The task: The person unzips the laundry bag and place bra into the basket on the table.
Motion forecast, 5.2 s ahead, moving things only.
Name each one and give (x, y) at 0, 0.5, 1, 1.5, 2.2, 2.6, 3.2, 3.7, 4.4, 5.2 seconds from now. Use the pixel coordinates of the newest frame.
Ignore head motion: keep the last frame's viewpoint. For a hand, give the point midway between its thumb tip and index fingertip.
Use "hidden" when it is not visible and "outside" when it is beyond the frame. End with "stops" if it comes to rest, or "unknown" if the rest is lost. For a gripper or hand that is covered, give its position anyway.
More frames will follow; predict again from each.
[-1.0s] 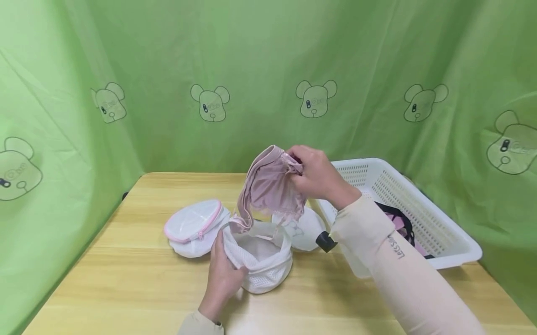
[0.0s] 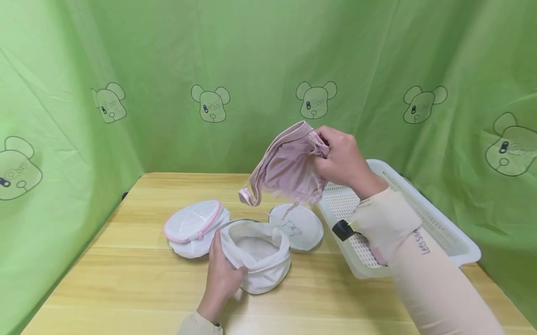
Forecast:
light pink satin bra: (291, 166) (305, 165) (319, 165) (330, 165) (360, 157) (372, 156) (381, 159) (385, 163) (384, 181) (372, 195)
right hand: (327, 150) (341, 151) (352, 151) (363, 152) (388, 149) (398, 149) (410, 152) (419, 157) (414, 168) (403, 180)

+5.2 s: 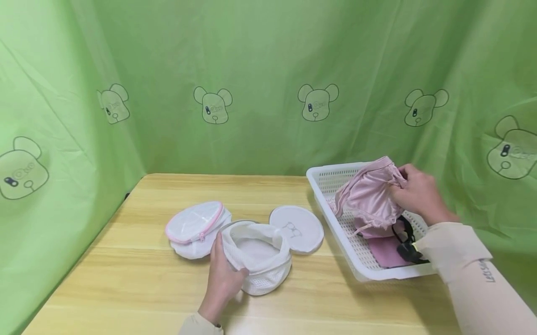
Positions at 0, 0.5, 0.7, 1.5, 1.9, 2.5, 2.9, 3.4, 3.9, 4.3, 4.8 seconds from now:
light pink satin bra: (373, 195) (368, 204) (371, 210) stops
left hand: (246, 250) (246, 250) (246, 250) (250, 247) (256, 244) (210, 229) (199, 234) (202, 238) (209, 231) (216, 222) (218, 216)
right hand: (404, 182) (398, 186) (397, 184) (388, 183) (380, 181) (345, 180) (317, 185) (296, 194) (288, 202) (282, 206) (269, 212)

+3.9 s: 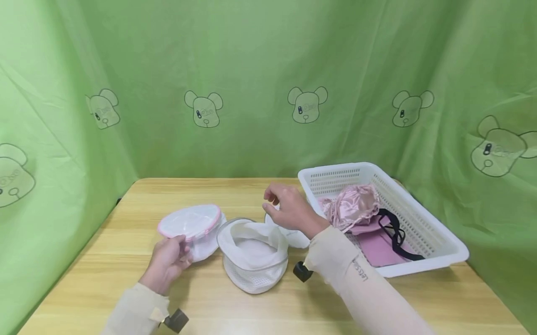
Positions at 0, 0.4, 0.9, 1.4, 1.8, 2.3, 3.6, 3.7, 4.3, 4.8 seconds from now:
left hand: (201, 234) (208, 225) (209, 219) (211, 217) (215, 218) (223, 219) (238, 223) stops
right hand: (279, 203) (273, 208) (260, 214) (246, 223) (241, 228) (244, 224) (246, 232) (246, 231) (248, 229) (252, 228)

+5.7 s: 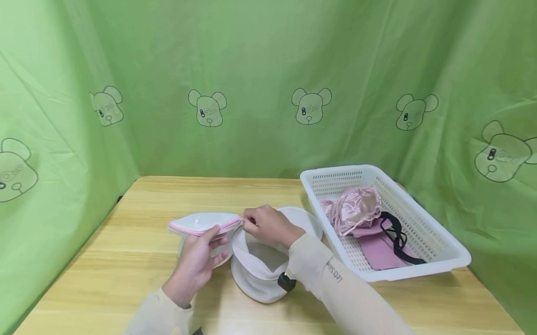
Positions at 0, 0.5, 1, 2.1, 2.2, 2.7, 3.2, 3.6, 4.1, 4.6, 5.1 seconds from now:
white mesh laundry bag with pink zipper: (205, 232) (209, 232) (214, 231) (217, 231) (217, 231) (214, 233) (207, 233) stops
left hand: (233, 224) (232, 224) (232, 224) (228, 225) (227, 225) (219, 222) (226, 225) (235, 223) stops
right hand: (263, 224) (268, 221) (273, 217) (277, 217) (277, 216) (269, 217) (254, 220) (246, 228) (246, 229) (250, 229) (251, 228)

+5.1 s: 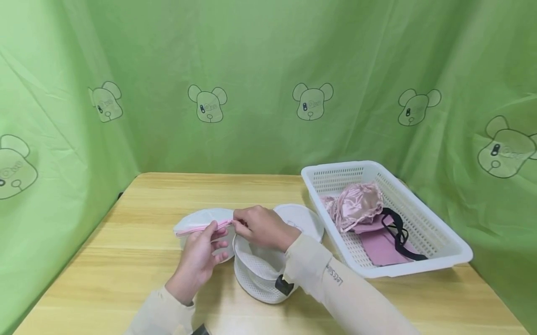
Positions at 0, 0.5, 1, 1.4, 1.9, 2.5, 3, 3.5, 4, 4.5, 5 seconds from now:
white mesh laundry bag with pink zipper: (205, 230) (207, 231) (209, 232) (209, 233) (210, 233) (210, 234) (212, 234) (214, 235) (214, 237) (209, 238) (203, 239)
left hand: (235, 223) (234, 223) (233, 223) (231, 224) (229, 223) (225, 223) (224, 224) (222, 225) (215, 223) (226, 226) (228, 223)
right hand: (252, 225) (256, 223) (260, 221) (263, 220) (265, 219) (266, 217) (269, 216) (270, 215) (268, 212) (258, 216) (249, 222)

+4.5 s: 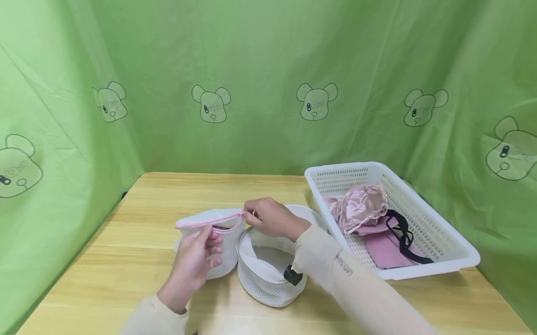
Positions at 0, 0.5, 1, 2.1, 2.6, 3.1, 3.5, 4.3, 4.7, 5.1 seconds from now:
white mesh laundry bag with pink zipper: (211, 238) (206, 239) (206, 240) (211, 238) (213, 238) (215, 235) (216, 234) (217, 230) stops
left hand: (229, 227) (231, 224) (230, 226) (224, 229) (225, 233) (226, 237) (228, 242) (232, 248) (234, 251) (234, 254)
right hand: (260, 217) (251, 223) (255, 221) (267, 212) (268, 211) (269, 209) (269, 207) (269, 199) (267, 199) (262, 195)

